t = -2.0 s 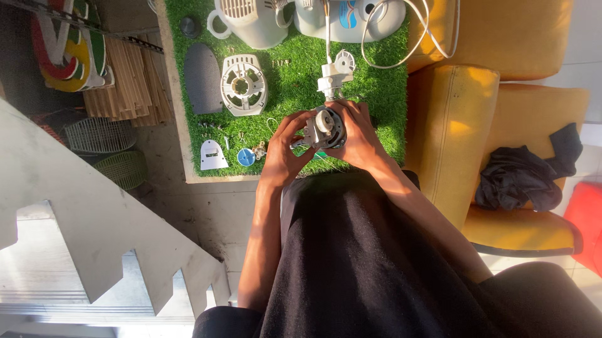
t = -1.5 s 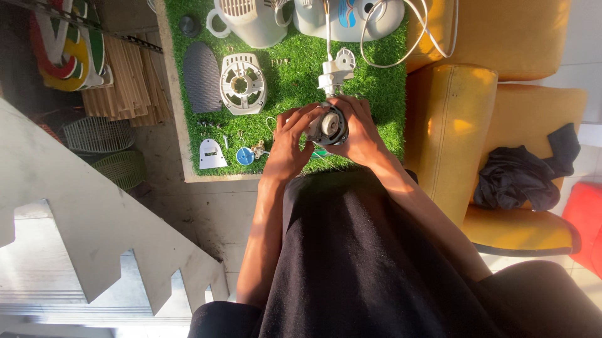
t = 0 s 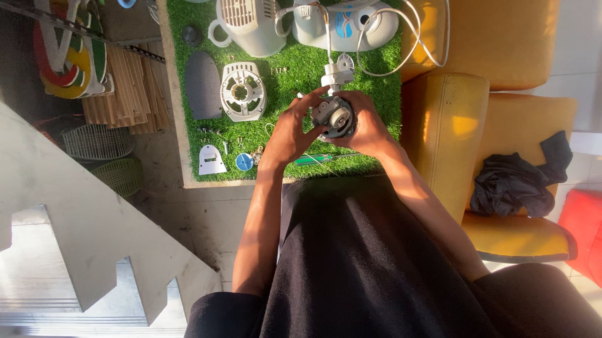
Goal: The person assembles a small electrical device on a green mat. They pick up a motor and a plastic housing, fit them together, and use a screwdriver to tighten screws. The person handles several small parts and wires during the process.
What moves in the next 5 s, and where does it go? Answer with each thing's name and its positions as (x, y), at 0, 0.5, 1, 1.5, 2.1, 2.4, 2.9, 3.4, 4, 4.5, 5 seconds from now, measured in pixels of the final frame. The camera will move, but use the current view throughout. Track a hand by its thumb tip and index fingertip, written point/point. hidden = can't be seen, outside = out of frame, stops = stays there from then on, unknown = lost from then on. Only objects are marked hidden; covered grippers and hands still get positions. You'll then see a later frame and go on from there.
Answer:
round metal fan motor: (339, 119) (344, 118) (356, 114) (361, 113) (348, 108) (347, 109) (349, 111) (340, 122) (332, 131) stops
white plastic gearbox housing: (331, 115) (346, 113) (365, 109) (367, 108) (349, 104) (348, 106) (352, 101) (335, 129) (326, 137) stops
left hand: (328, 133)/(326, 85) (334, 140)/(315, 79) (333, 123)/(320, 84) (338, 120)/(334, 98) (345, 146)/(342, 123) (332, 137)/(335, 122) (343, 102)/(353, 81) (326, 134)/(332, 112) (325, 168)/(322, 136) (327, 157)/(325, 127) (327, 159)/(325, 129)
right hand: (327, 139)/(336, 95) (337, 139)/(348, 94) (360, 140)/(358, 92) (362, 140)/(361, 92) (341, 136)/(347, 88) (345, 138)/(351, 87) (347, 133)/(353, 85) (329, 150)/(342, 102) (324, 157)/(341, 118) (327, 156)/(337, 115) (328, 157)/(333, 116)

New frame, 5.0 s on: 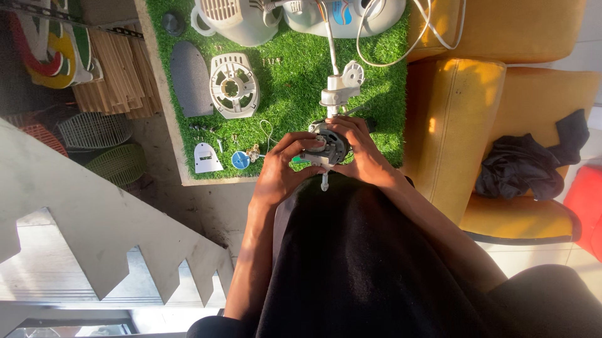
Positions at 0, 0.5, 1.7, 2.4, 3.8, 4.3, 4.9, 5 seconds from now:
round metal fan motor: (331, 144) (328, 144) (327, 146) (329, 148) (326, 115) (325, 102) stops
white plastic gearbox housing: (322, 154) (319, 153) (318, 155) (319, 157) (313, 107) (312, 89) (314, 92) (315, 93)
left hand: (323, 174)/(320, 144) (320, 171)/(314, 147) (317, 175)/(314, 145) (320, 174)/(316, 144) (309, 114)/(311, 90) (303, 100)/(314, 68) (308, 104)/(314, 74) (310, 106)/(315, 76)
right hand: (326, 165)/(330, 126) (325, 166)/(327, 126) (323, 166)/(330, 129) (326, 168)/(325, 130) (322, 141)/(323, 94) (318, 127)/(326, 79) stops

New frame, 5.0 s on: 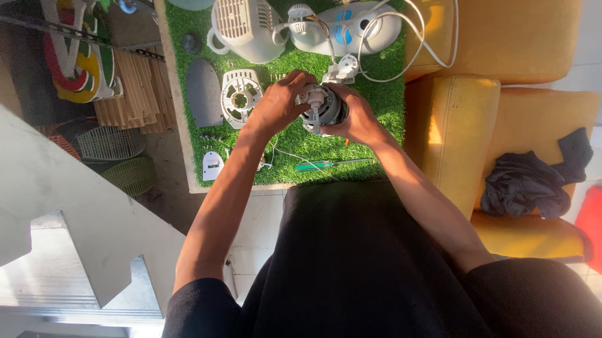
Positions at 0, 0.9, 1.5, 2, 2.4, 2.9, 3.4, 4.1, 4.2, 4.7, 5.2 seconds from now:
round metal fan motor: (325, 108) (325, 123) (325, 123) (322, 123) (322, 123) (322, 124) (322, 125) (328, 121) (327, 124) (325, 132) (326, 135)
white plastic gearbox housing: (313, 97) (310, 120) (297, 103) (307, 94) (314, 94) (316, 100) (314, 103) (316, 108) (316, 111) (313, 129) (315, 133)
left hand: (309, 110)/(313, 81) (301, 131)/(308, 110) (296, 111)/(291, 90) (301, 100)/(310, 73) (308, 96)/(318, 74) (313, 104)/(327, 80) (307, 104)/(321, 83) (307, 118)/(324, 94) (310, 120)/(324, 97) (297, 137)/(315, 116) (300, 142)/(316, 121)
right hand: (318, 131)/(323, 85) (320, 148)/(328, 101) (322, 148)/(332, 102) (323, 148)/(330, 102) (323, 149)/(330, 101) (322, 148)/(331, 101) (320, 150)/(328, 102) (323, 148)/(331, 100) (322, 149)/(332, 101) (318, 154)/(327, 110) (317, 157)/(324, 114)

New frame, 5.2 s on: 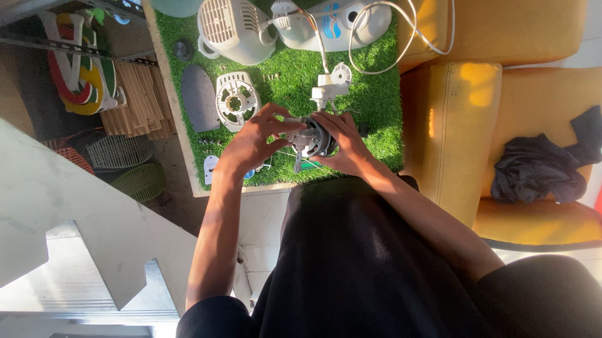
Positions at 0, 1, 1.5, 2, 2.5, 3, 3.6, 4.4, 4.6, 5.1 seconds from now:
round metal fan motor: (317, 137) (314, 137) (315, 136) (321, 135) (333, 138) (332, 140) (332, 139) (318, 131) (321, 133) (326, 133)
white plastic gearbox housing: (304, 137) (301, 140) (304, 138) (311, 137) (338, 139) (340, 141) (341, 139) (328, 132) (331, 134) (335, 133)
green-handled screwdriver: (310, 165) (310, 165) (310, 165) (310, 165) (310, 165) (310, 165) (310, 165) (310, 165) (310, 165) (296, 187)
left hand: (290, 148)/(304, 126) (313, 157)/(302, 127) (314, 155)/(302, 122) (326, 152)/(315, 121) (338, 146)/(342, 130) (343, 147)/(319, 113) (343, 147)/(326, 119) (321, 139)/(317, 115) (324, 141)/(318, 116) (333, 139)/(319, 116)
right hand: (310, 160)/(313, 117) (313, 158)/(315, 115) (316, 155)/(316, 115) (324, 159)/(324, 114) (351, 143)/(342, 116) (349, 146)/(342, 120) (349, 143)/(344, 119) (332, 183)/(331, 172) (320, 175)/(321, 163) (329, 178)/(330, 164)

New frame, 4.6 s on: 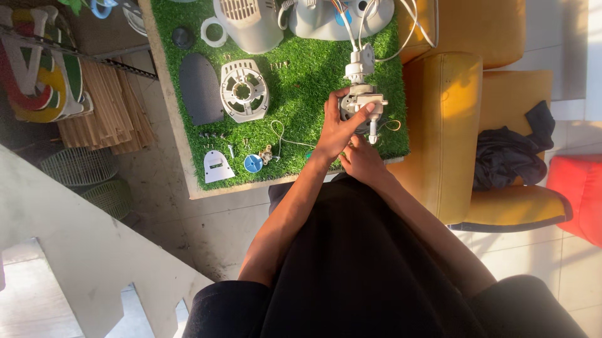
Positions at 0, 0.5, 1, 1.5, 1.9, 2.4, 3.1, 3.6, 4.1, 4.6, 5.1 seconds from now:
white plastic gearbox housing: (371, 105) (371, 106) (375, 100) (379, 104) (365, 105) (357, 106) (369, 103) (371, 104) (361, 105) (369, 108) (368, 110)
green-handled screwdriver: (311, 155) (350, 152) (403, 150) (408, 78) (374, 75) (379, 78) stops
small metal screw: hidden hidden hidden hidden hidden hidden (294, 42) (300, 46) (388, 98) (386, 108) (382, 112)
left hand: (370, 109)/(351, 91) (373, 110)/(351, 91) (378, 103)/(357, 84) (384, 110)/(359, 86) (368, 110)/(348, 88) (361, 106)/(342, 87) (377, 117)/(350, 88) (377, 113)/(350, 87) (365, 109)/(347, 87) (372, 112)/(353, 90) (372, 114)/(353, 90)
right hand: (341, 157)/(342, 145) (352, 159)/(351, 145) (405, 160)/(413, 156) (403, 88)/(407, 84) (374, 82)/(378, 70) (386, 66)/(380, 59) (298, 46)/(295, 40) (297, 47)/(297, 42) (391, 98)/(387, 94) (389, 111)/(385, 108) (387, 112)/(385, 111)

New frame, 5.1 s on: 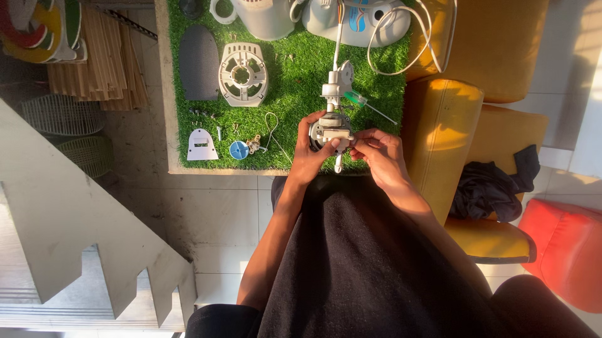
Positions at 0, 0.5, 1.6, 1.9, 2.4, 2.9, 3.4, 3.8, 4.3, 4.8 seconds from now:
green-handled screwdriver: (363, 102) (363, 102) (359, 96) (406, 96) (412, 150) (399, 146) (399, 147) (393, 151) (412, 132) (428, 121)
right hand: (356, 140)/(355, 139) (354, 141)/(351, 138) (367, 103)/(362, 91) (402, 109)/(414, 98) (401, 156)/(420, 138) (385, 152)/(399, 136) (385, 151)/(399, 135) (380, 151)/(394, 138) (399, 139)/(413, 123) (417, 125)/(434, 110)

